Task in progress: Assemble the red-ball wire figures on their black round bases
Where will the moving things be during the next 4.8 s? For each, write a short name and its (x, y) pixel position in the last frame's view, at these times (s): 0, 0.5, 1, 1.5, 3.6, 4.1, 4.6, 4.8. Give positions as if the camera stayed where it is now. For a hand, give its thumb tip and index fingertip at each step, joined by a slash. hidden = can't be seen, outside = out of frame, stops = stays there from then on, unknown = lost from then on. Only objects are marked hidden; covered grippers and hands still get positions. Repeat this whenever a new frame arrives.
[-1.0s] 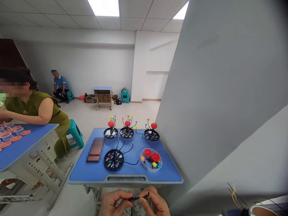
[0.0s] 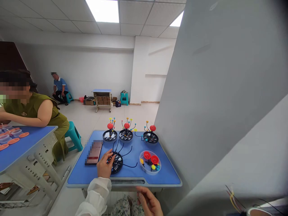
bent black wire arm: (113, 151) (111, 149) (110, 148) (107, 151) (106, 153) stops
bent black wire arm: hidden hidden hidden hidden hidden hidden (144, 164) (138, 178)
left hand: (114, 154)/(114, 154) (111, 156)/(113, 155) (108, 150)/(108, 146) (107, 148)/(109, 149) unknown

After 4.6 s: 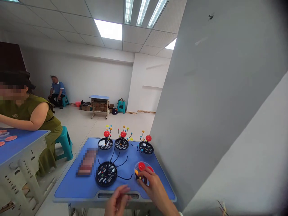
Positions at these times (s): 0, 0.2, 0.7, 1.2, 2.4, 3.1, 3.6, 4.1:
bent black wire arm: (139, 176) (132, 191) (132, 199) (135, 197) (126, 209) (126, 214) (121, 208) (114, 193)
right hand: (139, 176)/(137, 178) (131, 194)/(128, 194) (135, 190)/(130, 193) (134, 196)/(129, 195) unknown

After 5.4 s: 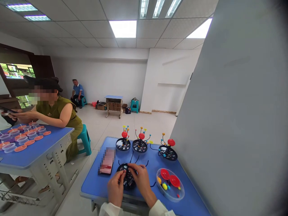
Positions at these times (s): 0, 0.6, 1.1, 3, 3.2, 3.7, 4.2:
left hand: (124, 171)/(126, 171) (124, 173)/(126, 173) (121, 176)/(119, 170) (122, 179)/(123, 177) (123, 180)/(123, 175) (125, 181)/(126, 177) (125, 182)/(127, 179)
right hand: (129, 166)/(126, 164) (129, 168)/(125, 166) (136, 176)/(132, 167) (175, 179)/(170, 182) (173, 188)/(168, 186) (175, 183)/(169, 181) (169, 182)/(164, 181)

